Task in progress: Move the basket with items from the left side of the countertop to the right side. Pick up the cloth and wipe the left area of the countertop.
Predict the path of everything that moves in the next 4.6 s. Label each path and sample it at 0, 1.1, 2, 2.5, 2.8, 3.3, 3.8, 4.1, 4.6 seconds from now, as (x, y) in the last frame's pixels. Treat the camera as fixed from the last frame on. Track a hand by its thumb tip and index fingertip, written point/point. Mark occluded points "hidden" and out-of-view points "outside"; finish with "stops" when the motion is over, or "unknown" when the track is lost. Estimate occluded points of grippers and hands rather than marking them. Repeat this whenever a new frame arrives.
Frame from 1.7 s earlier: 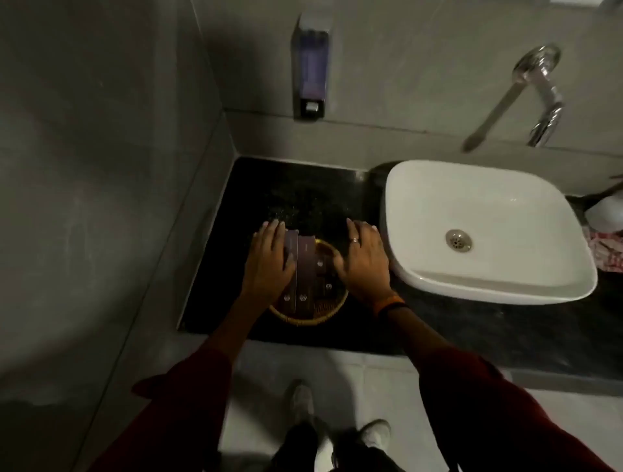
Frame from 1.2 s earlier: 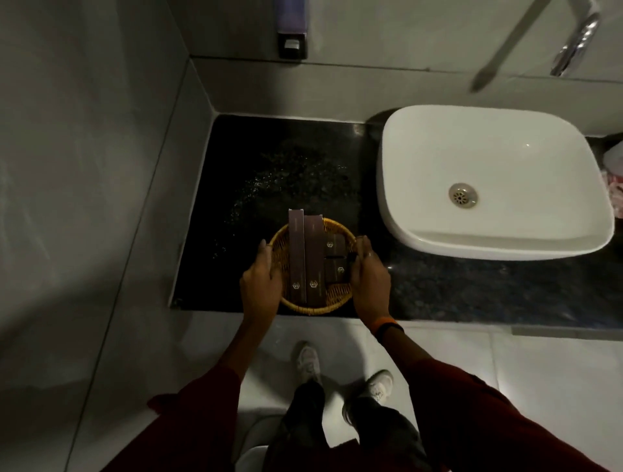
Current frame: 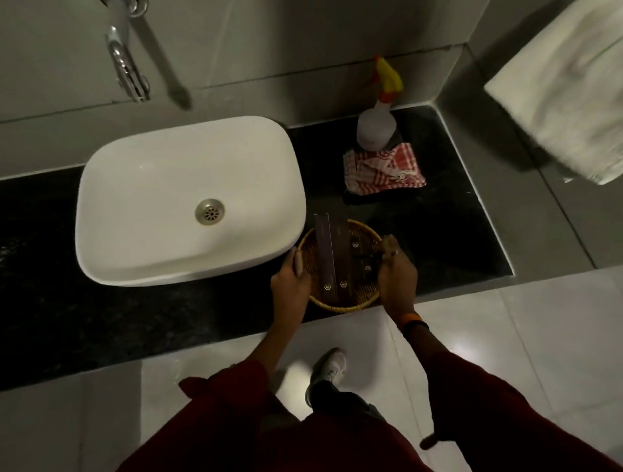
red and white checked cloth: (384, 169) (382, 170) (142, 218) (42, 327) (75, 322) (87, 269) (34, 238) (10, 240) (30, 240)
left hand: (301, 263)/(295, 249) (360, 168)/(352, 163) (114, 243)/(119, 204) (16, 328)/(21, 315) (30, 326)/(24, 307) (50, 322)/(34, 299) (51, 322)/(32, 299) (4, 290)/outside (51, 243)/(40, 218)
right hand: (385, 256)/(388, 241) (404, 173)/(407, 170) (147, 208)/(162, 187) (58, 330)/(53, 303) (76, 324)/(101, 307) (56, 271)/(102, 248) (20, 262)/(26, 229) (22, 278)/(46, 239) (50, 318)/(81, 275)

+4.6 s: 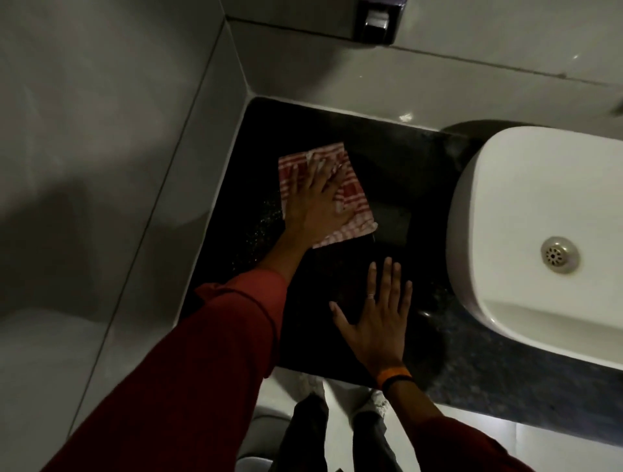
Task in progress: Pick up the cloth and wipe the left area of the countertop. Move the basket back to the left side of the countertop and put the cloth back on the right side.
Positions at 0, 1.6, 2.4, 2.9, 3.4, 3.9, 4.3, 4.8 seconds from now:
red and white checked cloth: (326, 196) (266, 329) (345, 380) (333, 305) (344, 196) stops
left hand: (350, 210)/(339, 173) (228, 291)/(197, 282) (274, 284)/(257, 259) (267, 283)/(254, 257) (272, 282)/(259, 253) (281, 295)/(269, 269) (554, 422)/(545, 381) outside
right hand: (335, 302)/(379, 266) (246, 366)/(244, 327) (354, 389)/(340, 366) (305, 335)/(302, 303) (325, 221)/(314, 200) (341, 320)/(346, 286) (572, 416)/(591, 384) outside

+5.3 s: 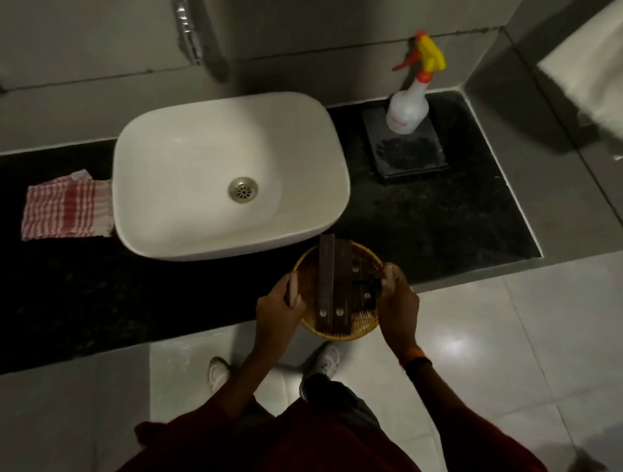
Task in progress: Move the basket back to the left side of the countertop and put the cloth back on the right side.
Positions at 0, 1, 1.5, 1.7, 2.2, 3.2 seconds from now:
round wicker basket with brown boxes: (340, 290) (99, 290) (90, 294) stops
red and white checked cloth: (68, 207) (68, 207) (72, 207) (60, 194) (184, 164) (412, 147)
left hand: (300, 299)/(295, 277) (1, 307)/outside (40, 201)/(42, 201) (26, 184)/(37, 179) (141, 130)/(167, 132) (393, 130)/(386, 107)
right hand: (390, 277)/(379, 276) (83, 269)/(93, 263) (76, 185)/(97, 199) (63, 174)/(74, 192) (209, 158)/(201, 146) (430, 130)/(441, 110)

